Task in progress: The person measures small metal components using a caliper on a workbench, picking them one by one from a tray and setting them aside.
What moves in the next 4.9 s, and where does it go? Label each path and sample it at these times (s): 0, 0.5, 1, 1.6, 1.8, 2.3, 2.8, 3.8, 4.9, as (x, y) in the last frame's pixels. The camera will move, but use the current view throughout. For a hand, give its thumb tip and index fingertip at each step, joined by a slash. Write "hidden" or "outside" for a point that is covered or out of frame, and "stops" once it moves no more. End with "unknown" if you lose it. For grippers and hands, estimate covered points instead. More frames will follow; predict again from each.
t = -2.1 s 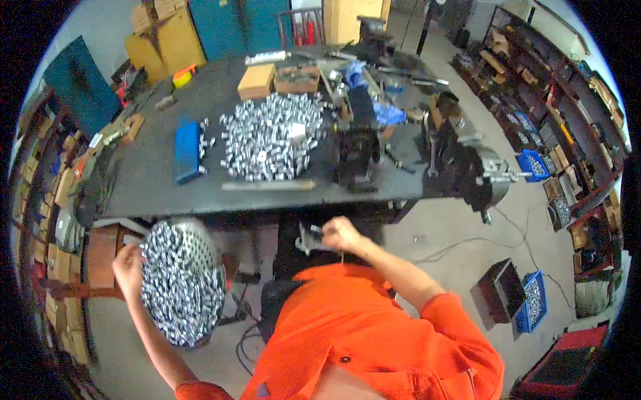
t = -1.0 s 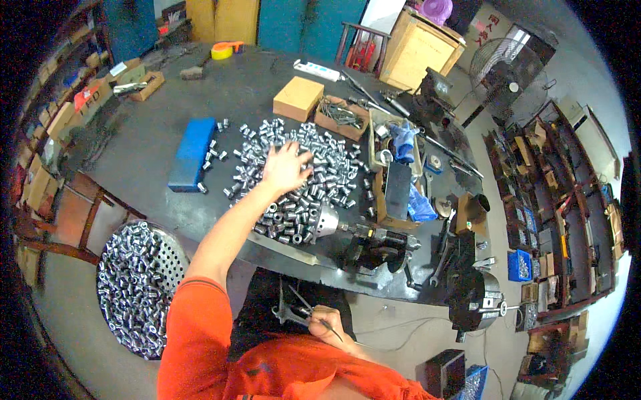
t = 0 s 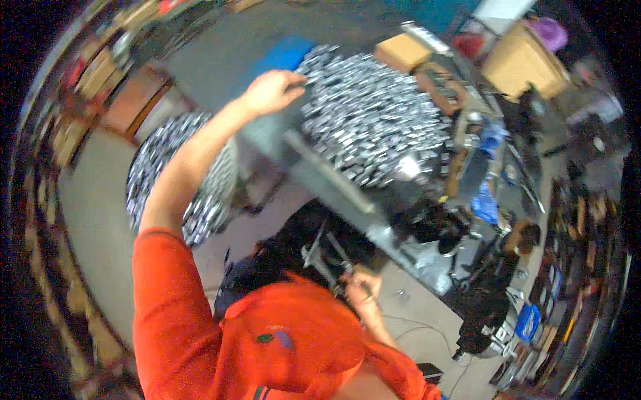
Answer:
thin metal file: (349, 264) (355, 266) (361, 270) (355, 265) (354, 272) (340, 269) (321, 262) (326, 270) (339, 271)
steel plug gauge: hidden hidden hidden hidden hidden hidden (304, 247) (306, 254) (326, 269)
small steel bushing: hidden hidden hidden hidden hidden (207, 160) (278, 227) (296, 243) (291, 185)
left hand: (300, 93)/(303, 81) (174, 179)/(175, 170) (168, 241)/(171, 228) (180, 223)/(183, 212) (195, 186)/(197, 174) (202, 171)/(202, 165) (278, 238)/(284, 225) (297, 252)/(301, 247) (294, 191)/(295, 182)
right hand: (346, 281)/(350, 285) (355, 272)/(358, 281) (358, 276)/(364, 287) (352, 269)/(354, 282) (351, 277)/(354, 289) (339, 277)/(345, 288) (307, 271)/(322, 275) (314, 275)/(324, 277) (324, 291)/(342, 294)

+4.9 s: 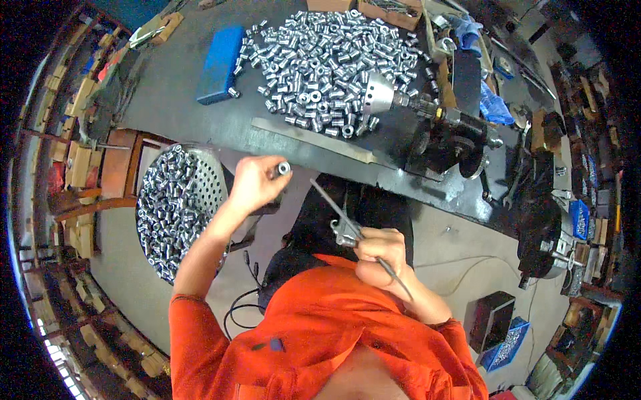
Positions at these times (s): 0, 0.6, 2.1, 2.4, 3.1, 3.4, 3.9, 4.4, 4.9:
thin metal file: (361, 237) (352, 242) (341, 241) (338, 235) (340, 236) (348, 237) (349, 254) (359, 236) (347, 241)
steel plug gauge: (347, 240) (343, 243) (319, 237) (315, 231) (324, 232) (329, 231) (331, 259) (345, 245) (334, 244)
small steel bushing: hidden hidden (295, 228) (299, 225) (311, 228) (305, 215) (291, 208) (306, 143) hidden
left hand: (287, 174)/(285, 164) (214, 171)/(214, 154) (282, 217)/(301, 223) (294, 216)/(303, 222) (318, 229)/(319, 227) (310, 223)/(313, 214) (291, 212)/(294, 199) (307, 145)/(309, 131) (207, 166)/(211, 155)
right hand: (353, 265)/(372, 261) (353, 253)/(367, 257) (335, 261)/(348, 253) (332, 257)/(343, 249) (332, 255)/(342, 250) (341, 258)/(356, 251) (344, 279)/(363, 271) (348, 266)/(366, 264) (344, 262)/(363, 260)

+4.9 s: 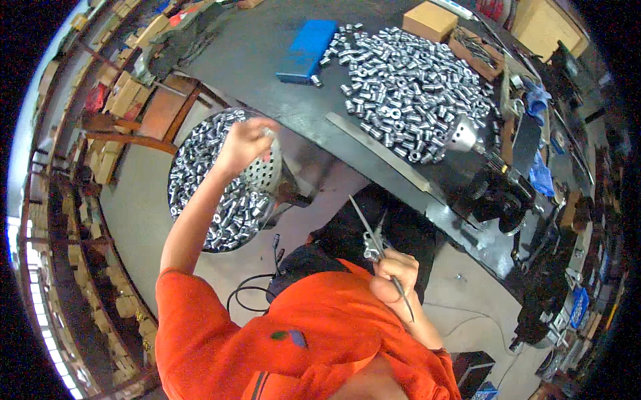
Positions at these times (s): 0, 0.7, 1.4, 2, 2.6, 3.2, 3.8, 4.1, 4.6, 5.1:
thin metal file: (384, 256) (383, 253) (383, 252) (383, 251) (378, 249) (383, 266) (406, 251) (403, 257) (389, 251) (388, 253)
steel plug gauge: (372, 255) (373, 252) (373, 249) (366, 243) (364, 239) (367, 265) (393, 259) (392, 259) (383, 262) (379, 253)
small steel bushing: hidden (230, 173) (242, 168) (349, 224) (359, 231) (337, 203) (378, 162) hidden hidden hidden
left hand: (271, 140)/(278, 131) (234, 180)/(232, 169) (243, 178)/(244, 166) (344, 209)/(355, 222) (356, 237)/(364, 226) (337, 208)/(341, 198) (375, 166)/(383, 154) (381, 93)/(381, 76) (247, 176)/(241, 172) (243, 184)/(245, 173)
right hand: (374, 274)/(392, 278) (378, 269)/(394, 275) (373, 269)/(388, 272) (372, 268)/(386, 268) (367, 263)/(378, 261) (373, 290)/(393, 285) (389, 270)/(407, 278) (394, 270)/(408, 280) (385, 267)/(400, 272) (385, 267)/(398, 272)

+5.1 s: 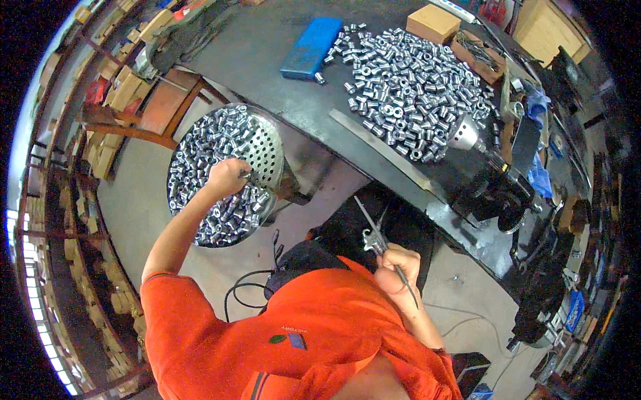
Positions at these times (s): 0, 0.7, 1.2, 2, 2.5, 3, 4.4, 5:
thin metal file: (388, 250) (379, 234) (375, 234) (379, 247) (419, 241) (397, 241) (393, 245) (379, 237)
steel plug gauge: (379, 250) (359, 224) (362, 226) (354, 233) (409, 238) (387, 238) (380, 240) (363, 230)
small steel bushing: (246, 174) (340, 210) (353, 218) (346, 203) hidden hidden hidden hidden
left hand: (243, 180)/(245, 168) (340, 221)/(349, 206) (357, 223)/(358, 220) (342, 207)/(353, 194) (406, 100)/(410, 80) (230, 163)/(235, 152) (347, 207)/(350, 207) (349, 230)/(358, 217)
right hand: (384, 264)/(397, 269) (365, 253)/(379, 250) (362, 250)/(371, 247) (363, 257)/(380, 256) (411, 252)/(422, 264) (388, 255)/(402, 262) (376, 264)/(396, 266) (366, 255)/(378, 253)

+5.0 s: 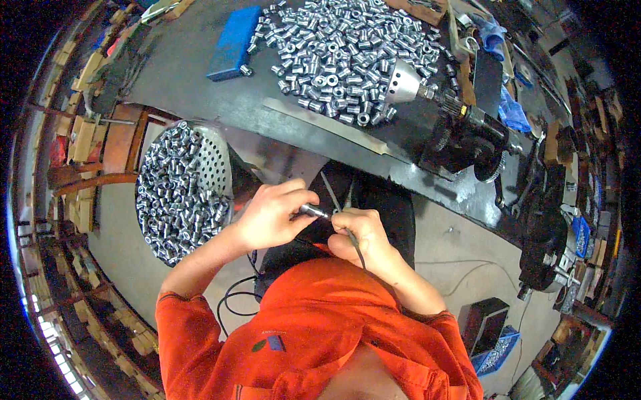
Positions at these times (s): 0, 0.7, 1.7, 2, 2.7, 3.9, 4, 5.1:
thin metal file: (344, 219) (365, 218) (339, 244) (336, 241) (340, 233) (356, 239) (355, 238) (350, 233)
steel plug gauge: (324, 215) (347, 211) (317, 248) (318, 248) (322, 237) (342, 247) (342, 247) (339, 236)
small steel bushing: (311, 210) (289, 181) (271, 184) (269, 184) (281, 189) (294, 128) (302, 116) hidden
left hand: (309, 220)/(314, 204) (296, 190)/(298, 181) (276, 192)/(272, 184) (272, 191)/(271, 180) (281, 193)/(283, 182) (299, 141)/(295, 128) (310, 121)/(307, 108) (208, 200)/(204, 197)
right hand: (335, 241)/(347, 236) (351, 240)/(370, 237) (334, 267)/(352, 262) (332, 267)/(352, 261) (334, 257)/(355, 251) (352, 262)/(374, 261) (352, 261)/(373, 261) (345, 257)/(363, 255)

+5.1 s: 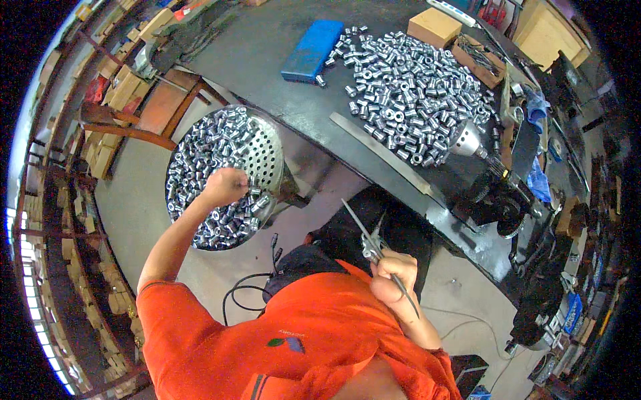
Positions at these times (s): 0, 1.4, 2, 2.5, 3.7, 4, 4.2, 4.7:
steel plug gauge: (372, 256) (368, 236) (369, 270) (363, 259) (374, 253) (361, 249) (364, 243) (358, 239)
small steel bushing: hidden (361, 225) (337, 202) (346, 190) hidden hidden hidden hidden
small steel bushing: hidden hidden hidden hidden (258, 168) (332, 227) (337, 224) (349, 231)
left hand: (245, 189)/(242, 185) (360, 236)/(367, 222) (334, 208)/(341, 196) (345, 195)/(355, 183) (264, 175)/(263, 173) (329, 213)/(337, 225) (336, 209)/(342, 226) (351, 240)/(355, 228)
right hand: (372, 276)/(389, 278) (368, 261)/(381, 259) (374, 292)/(396, 288) (370, 279)/(386, 279) (380, 270)/(395, 277) (370, 271)/(385, 272) (366, 267)/(383, 268) (361, 264)/(372, 262)

